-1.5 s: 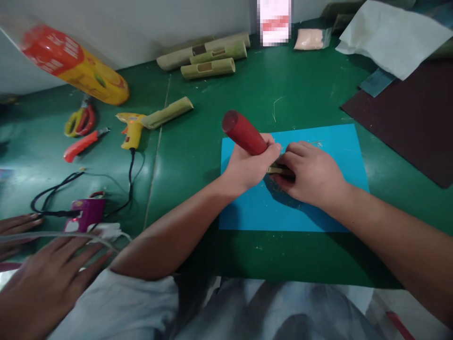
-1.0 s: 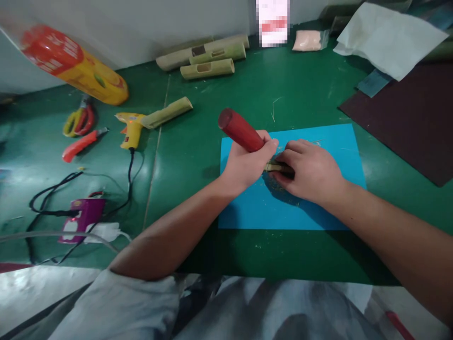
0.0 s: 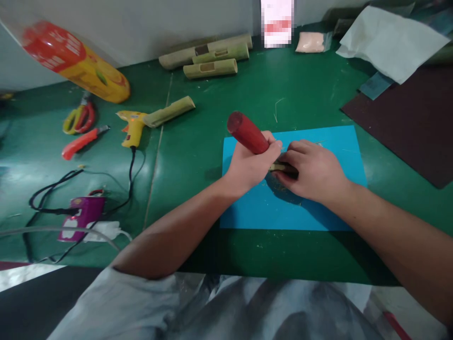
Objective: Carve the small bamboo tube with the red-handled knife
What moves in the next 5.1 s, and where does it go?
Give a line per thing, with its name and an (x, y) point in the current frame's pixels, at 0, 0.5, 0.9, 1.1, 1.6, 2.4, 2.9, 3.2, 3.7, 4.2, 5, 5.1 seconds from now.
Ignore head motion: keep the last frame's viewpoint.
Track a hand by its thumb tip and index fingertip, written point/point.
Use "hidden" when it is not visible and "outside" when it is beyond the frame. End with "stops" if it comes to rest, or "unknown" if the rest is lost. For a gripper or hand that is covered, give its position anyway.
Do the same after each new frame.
left hand: (277, 142)/(268, 157) (274, 141)/(265, 159) (276, 140)/(265, 156) (277, 141)/(267, 155) (277, 142)/(268, 157) (278, 152)/(266, 163) (278, 144)/(266, 160) (279, 153)/(268, 164) (277, 143)/(268, 159) (278, 150)/(266, 162) (277, 142)/(268, 158) (278, 142)/(267, 159)

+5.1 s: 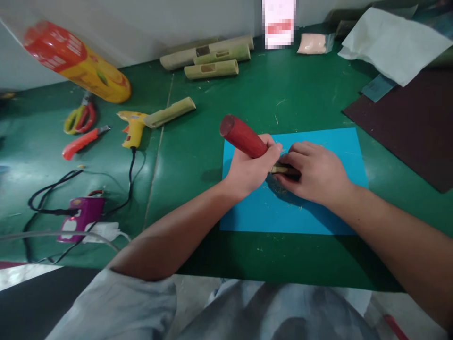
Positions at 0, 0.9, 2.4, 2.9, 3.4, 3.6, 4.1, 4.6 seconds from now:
red-handled carving knife: (250, 143) (258, 157) (256, 175) (254, 177) (252, 175) (251, 173) (245, 166) (246, 165)
left hand: (279, 144)/(268, 161) (280, 147)/(267, 164) (279, 159)/(272, 173) (276, 160)/(271, 172) (276, 159)/(268, 173) (275, 158)/(268, 172) (276, 152)/(267, 170) (271, 153)/(272, 163)

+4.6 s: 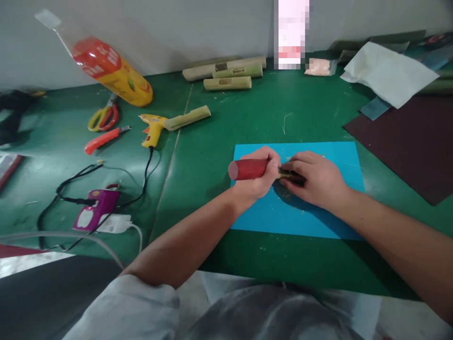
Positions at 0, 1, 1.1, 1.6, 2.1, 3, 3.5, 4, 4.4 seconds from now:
red-handled carving knife: (255, 169) (254, 164) (249, 159) (251, 168) (246, 161) (253, 167) (247, 159) (250, 165) (253, 166)
left hand: (279, 160)/(278, 169) (278, 164)/(270, 176) (276, 162)/(268, 175) (279, 160)/(272, 175) (277, 161)/(268, 176) (284, 155)/(272, 168) (271, 162)/(265, 174) (276, 154)/(272, 168) (280, 159)/(274, 175)

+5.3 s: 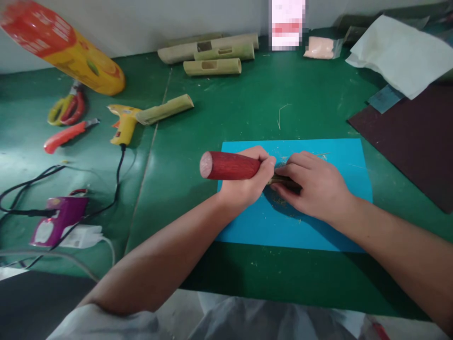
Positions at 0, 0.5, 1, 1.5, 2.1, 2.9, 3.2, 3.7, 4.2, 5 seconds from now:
red-handled carving knife: (239, 167) (236, 155) (245, 169) (241, 162) (255, 187) (245, 169) (247, 154) (248, 169) (243, 167) (249, 170)
left hand: (272, 158)/(267, 175) (269, 162)/(261, 177) (276, 163)/(266, 179) (273, 156)/(266, 172) (280, 169)/(269, 185) (275, 159)/(267, 175) (276, 167)/(264, 181) (279, 162)/(268, 178) (277, 159)/(269, 176) (281, 168)/(268, 184)

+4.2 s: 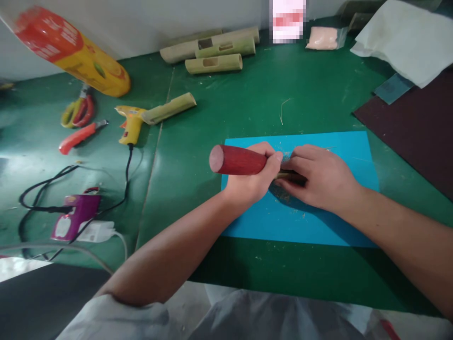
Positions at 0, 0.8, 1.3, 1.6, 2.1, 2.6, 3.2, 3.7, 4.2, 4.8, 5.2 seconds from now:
red-handled carving knife: (246, 162) (251, 165) (247, 163) (250, 169) (249, 170) (242, 161) (237, 157) (252, 163) (245, 157) (254, 150) (249, 161)
left hand: (280, 153)/(272, 171) (284, 162)/(271, 178) (281, 153)/(271, 172) (283, 170)/(270, 188) (283, 153)/(271, 175) (278, 153)/(270, 171) (276, 158)/(266, 175) (283, 158)/(270, 174) (280, 153)/(271, 171) (283, 166)/(269, 179) (281, 154)/(271, 172)

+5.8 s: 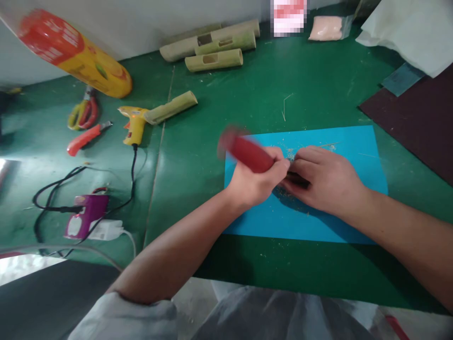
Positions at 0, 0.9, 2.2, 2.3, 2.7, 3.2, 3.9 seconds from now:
red-handled carving knife: (254, 156) (253, 166) (243, 156) (243, 158) (240, 154) (242, 149) (235, 146)
small thin bamboo tube: (298, 178) (296, 176) (287, 181) (287, 181) (281, 178) (278, 178) (276, 177)
left hand: (288, 165)/(272, 180) (286, 151)/(279, 172) (280, 144)/(271, 155) (283, 145)/(272, 156) (270, 145)/(268, 150) (278, 130)/(263, 148) (268, 127)/(258, 146)
right hand: (280, 173)/(291, 179) (280, 173)/(290, 176) (279, 177)/(281, 177) (278, 178)/(280, 178) (274, 176)/(277, 178) (269, 174)/(273, 176) (270, 174)/(274, 177)

